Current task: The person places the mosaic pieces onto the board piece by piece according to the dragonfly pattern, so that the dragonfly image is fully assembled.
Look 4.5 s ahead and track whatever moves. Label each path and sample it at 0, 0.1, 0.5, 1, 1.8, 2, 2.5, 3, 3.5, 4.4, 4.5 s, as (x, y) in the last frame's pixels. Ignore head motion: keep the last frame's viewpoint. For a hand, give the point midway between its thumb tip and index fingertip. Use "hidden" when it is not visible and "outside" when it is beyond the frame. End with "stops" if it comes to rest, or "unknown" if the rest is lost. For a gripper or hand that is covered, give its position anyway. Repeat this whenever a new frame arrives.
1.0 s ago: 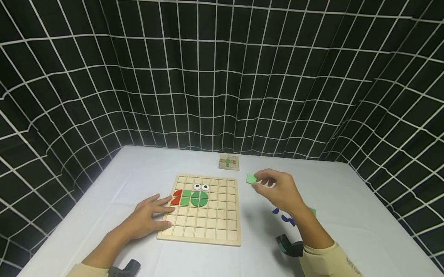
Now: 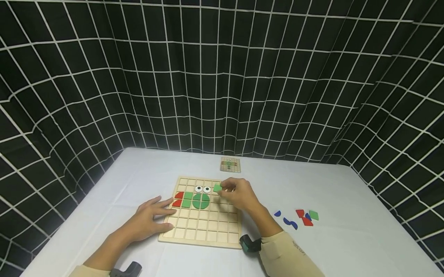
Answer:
green square tile: (217, 189) (218, 188) (216, 194) (214, 198) stops
right hand: (224, 190) (224, 191) (222, 196) (220, 198) (232, 184) (246, 182) (288, 185) (317, 194) (323, 204) (320, 217) (320, 218)

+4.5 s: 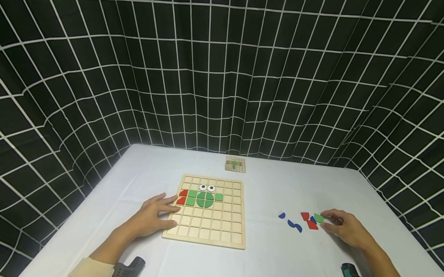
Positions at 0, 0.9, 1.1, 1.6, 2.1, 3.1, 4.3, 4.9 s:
green square tile: (319, 219) (322, 216) (322, 211) (314, 202) (297, 197) (245, 189) (219, 201) (218, 204)
right hand: (326, 221) (330, 218) (329, 215) (321, 206) (304, 200) (254, 192) (226, 202) (224, 207)

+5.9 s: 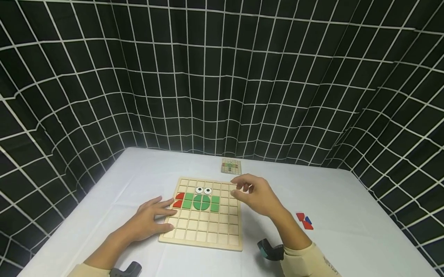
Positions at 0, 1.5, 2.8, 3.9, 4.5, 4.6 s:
red quarter-circle tile: (300, 216) (300, 216) (300, 215) (281, 192) (252, 187) (248, 186)
right hand: (236, 189) (306, 203) (302, 217) (282, 193) (252, 187) (248, 186)

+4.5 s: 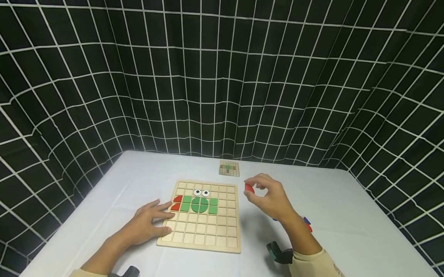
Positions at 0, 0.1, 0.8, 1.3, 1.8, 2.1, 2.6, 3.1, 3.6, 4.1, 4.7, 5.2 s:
red quarter-circle tile: (249, 189) (245, 188) (225, 190) (224, 198) (222, 202) stops
right hand: (250, 188) (245, 187) (226, 190) (224, 199) (223, 201) (225, 196) (240, 181) (271, 181) (300, 192) (313, 209) (310, 224) (308, 227)

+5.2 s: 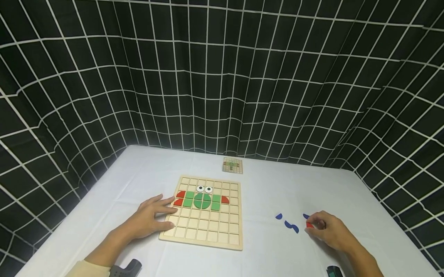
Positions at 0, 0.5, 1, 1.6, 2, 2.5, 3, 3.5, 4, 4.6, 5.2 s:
red quarter-circle tile: (310, 225) (308, 211) (290, 199) (255, 193) (236, 194) (227, 197) (225, 205) stops
right hand: (311, 227) (308, 212) (289, 199) (254, 194) (236, 195) (227, 199) (225, 205) (225, 207) (230, 199) (258, 188) (281, 201)

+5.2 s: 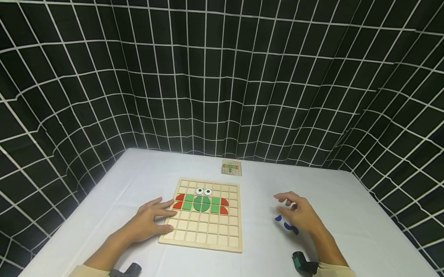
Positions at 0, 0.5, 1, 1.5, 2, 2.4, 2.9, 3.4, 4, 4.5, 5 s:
blue semicircle tile: (278, 219) (278, 217) (272, 218) (272, 217) (270, 203) (260, 195) (231, 193) (207, 199) (197, 210) (197, 215) (197, 216)
right hand: (280, 203) (280, 216) (275, 215) (276, 218) (274, 207) (263, 198) (234, 197) (210, 202) (200, 213) (200, 216) (203, 207)

